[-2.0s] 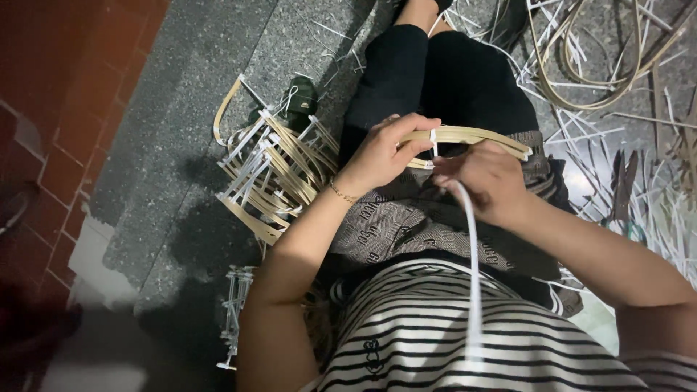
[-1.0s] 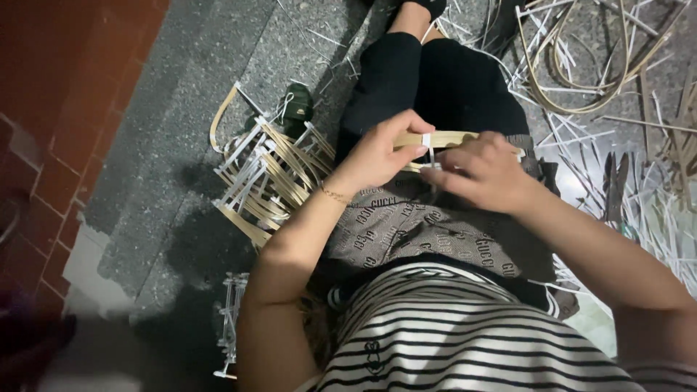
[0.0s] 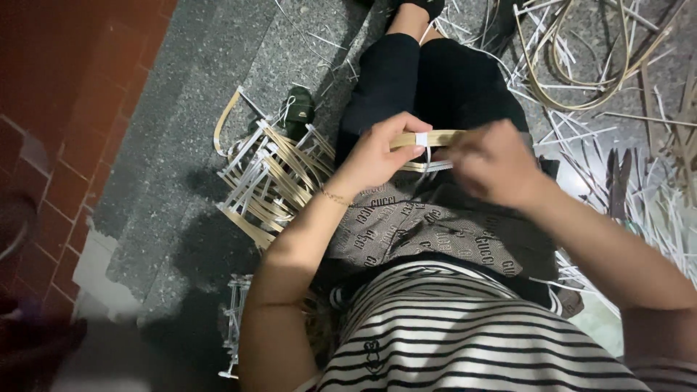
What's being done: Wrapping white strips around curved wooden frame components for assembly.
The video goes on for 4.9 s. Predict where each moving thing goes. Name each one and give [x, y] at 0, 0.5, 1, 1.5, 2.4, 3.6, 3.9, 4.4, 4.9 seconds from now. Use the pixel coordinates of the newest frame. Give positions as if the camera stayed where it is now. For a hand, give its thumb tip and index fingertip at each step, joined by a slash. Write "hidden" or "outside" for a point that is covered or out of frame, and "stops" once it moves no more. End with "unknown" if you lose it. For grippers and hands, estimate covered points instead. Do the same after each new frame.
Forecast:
curved wooden frame with white crossbars: [438, 140] [440, 153] [422, 77] [423, 116] [433, 128] [423, 120] [419, 115] [458, 135] [407, 111]
white binding strip: [426, 166] [437, 83] [333, 37] [452, 148] hidden hidden [441, 133] [433, 141] [438, 134]
left hand: [422, 148]/[425, 131] [428, 162]/[428, 136] [350, 84]/[355, 71] [385, 139]/[400, 137] [401, 148]/[421, 149] [409, 158]/[423, 161] [407, 156]/[424, 161] [415, 152]/[431, 158] [413, 147]/[423, 144]
right hand: [459, 164]/[459, 160] [428, 111]/[439, 125] [659, 38]/[639, 37] [474, 159]/[458, 168] [434, 150]/[434, 132] [436, 148]/[440, 132] [434, 154]/[437, 143] [435, 153]/[441, 145] [448, 180]/[426, 168]

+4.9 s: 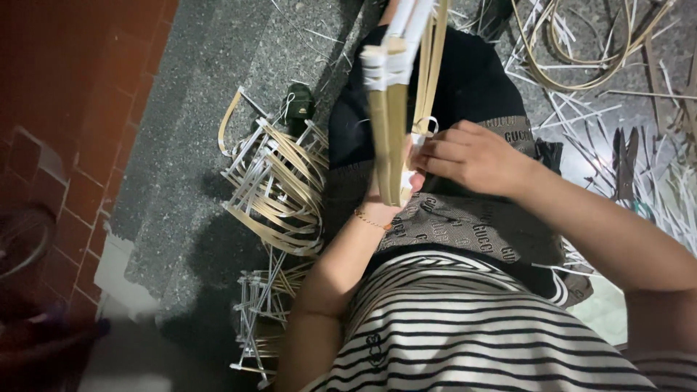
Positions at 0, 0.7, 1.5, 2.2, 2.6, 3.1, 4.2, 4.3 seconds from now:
curved wooden frame with white crossbars: [397, 103] [384, 98] [357, 105] [361, 98] [393, 92] [494, 142] [277, 207] [276, 190]
white binding strip: [429, 125] [424, 150] [458, 182] hidden hidden hidden hidden hidden
scissors with green handles: [626, 183] [626, 183] [594, 188] [556, 192] [591, 163] stops
left hand: [407, 140]/[418, 135] [414, 129]/[430, 124] [446, 128]/[455, 120] [444, 131]/[447, 131] [429, 131]/[432, 130] [420, 127]/[407, 101] [254, 222]/[253, 224] [251, 211]/[243, 218]
right hand: [443, 171]/[420, 161] [550, 174]/[562, 160] [578, 211]/[609, 187] [531, 189]/[556, 168] [549, 170]/[569, 135] [556, 137]/[545, 120] [552, 130]/[553, 116] [563, 108]/[568, 99]

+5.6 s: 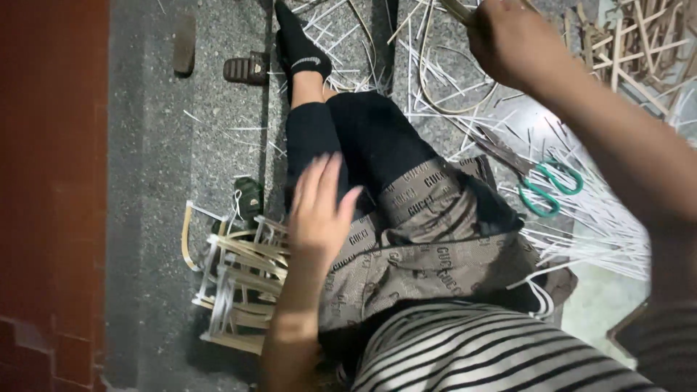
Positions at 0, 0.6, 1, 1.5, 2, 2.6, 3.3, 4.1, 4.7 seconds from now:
curved wooden frame with white crossbars: [468, 13] [385, 185] [394, 173] [391, 168] [393, 170] [393, 178] [388, 181] [346, 158] [345, 176]
left hand: [357, 189]/[335, 156] [343, 208]/[333, 195] [345, 217]/[346, 198] [346, 214]/[348, 198] [348, 215]/[351, 198] [342, 210]/[353, 202] [342, 212]/[349, 200] [300, 198]/[298, 182] [307, 216]/[302, 206]
right hand: [472, 34]/[485, 21] [434, 204]/[444, 159] [444, 188]/[440, 163] [442, 184]/[439, 158] [445, 181]/[442, 157] [439, 183]/[440, 183] [430, 181]/[435, 179] [393, 165]/[391, 155] [392, 184]/[391, 171]

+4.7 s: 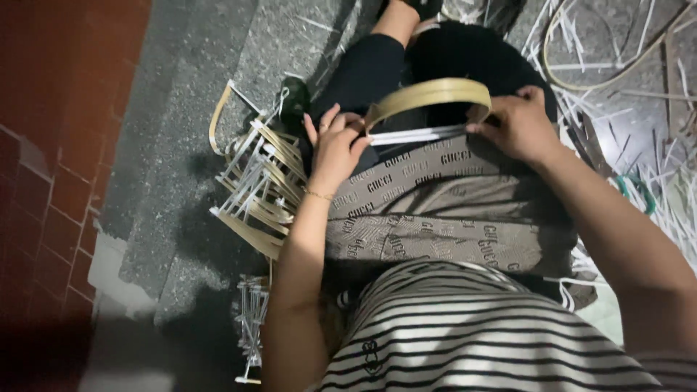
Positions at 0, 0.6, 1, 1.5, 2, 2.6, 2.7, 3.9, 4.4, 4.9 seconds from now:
scissors with green handles: [619, 180] [619, 180] [619, 180] [619, 180] [619, 180] [619, 180] [619, 180] [647, 181] [618, 220] [604, 219]
curved wooden frame with white crossbars: [425, 109] [439, 107] [444, 107] [452, 105] stops
long white binding strip: hidden hidden hidden hidden hidden [540, 190] [540, 194] [481, 83] [483, 83] [468, 83]
left hand: [369, 139]/[367, 127] [402, 115]/[395, 78] [410, 106]/[414, 79] [413, 108]/[416, 70] [420, 145]/[417, 126] [542, 195]/[554, 169] [535, 205]/[543, 183] [536, 119]/[544, 119] [547, 124]/[555, 129] [538, 136]/[543, 139]
right hand: [470, 134]/[474, 120] [457, 127]/[476, 88] [464, 110]/[472, 101] [628, 160]/[636, 148] [638, 155]/[645, 157] [559, 195]/[556, 184] [539, 207]/[539, 194] [600, 205]/[640, 179] [565, 238]/[590, 203] [556, 235]/[570, 214]

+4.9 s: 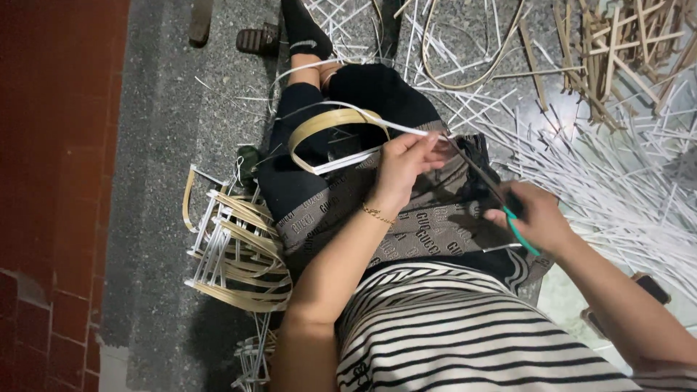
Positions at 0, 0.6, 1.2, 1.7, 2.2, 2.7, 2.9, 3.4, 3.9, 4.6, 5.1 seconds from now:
scissors with green handles: [495, 194] [528, 145] [438, 164] stops
curved wooden frame with white crossbars: [335, 138] [335, 138] [335, 138] [335, 138] [345, 144] [347, 150] [343, 149] [357, 158] [353, 153] [357, 162] [357, 159]
long white binding strip: [359, 111] [356, 107] [341, 160] [287, 63] [406, 100] [410, 191] [406, 185] [329, 98] [350, 99] [337, 136] [322, 118]
left hand: [432, 137]/[441, 138] [419, 140]/[429, 149] [134, 235]/[149, 234] [137, 145]/[141, 115] [339, 156]/[335, 128] [337, 163]/[331, 140] [334, 162]/[331, 138] [343, 173]/[337, 153] [339, 162]/[337, 146] [349, 179]/[337, 157] [341, 176]/[339, 156]
right hand: [486, 219]/[495, 195] [519, 166]/[540, 147] [562, 112]/[556, 118] unknown

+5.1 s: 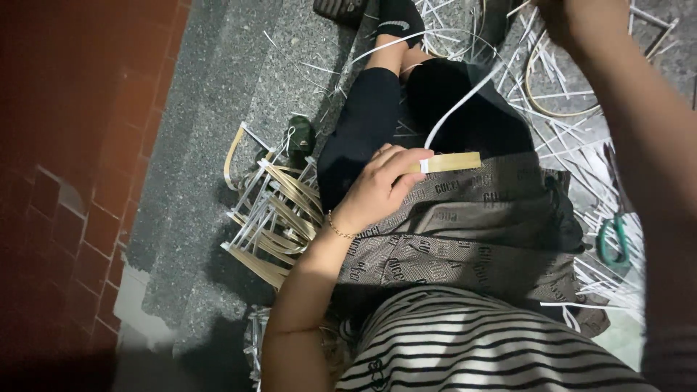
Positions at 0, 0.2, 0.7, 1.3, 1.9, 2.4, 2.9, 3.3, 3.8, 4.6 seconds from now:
curved wooden frame with white crossbars: [444, 162] [431, 159] [430, 159] [436, 159] [428, 162] [437, 163] [434, 158] [435, 155] [429, 125] [425, 150]
long white binding strip: [408, 105] [402, 96] [460, 248] [473, 91] [479, 198] [472, 89] [446, 206] [392, 104] [469, 55] [426, 97]
left hand: [419, 175]/[427, 153] [417, 167]/[421, 147] [420, 169]/[424, 151] [418, 173]/[424, 152] [419, 172]/[422, 154] [421, 175]/[425, 154] [420, 168]/[423, 151] [420, 174]/[426, 142] [392, 108]/[413, 89] [397, 161]/[412, 139]

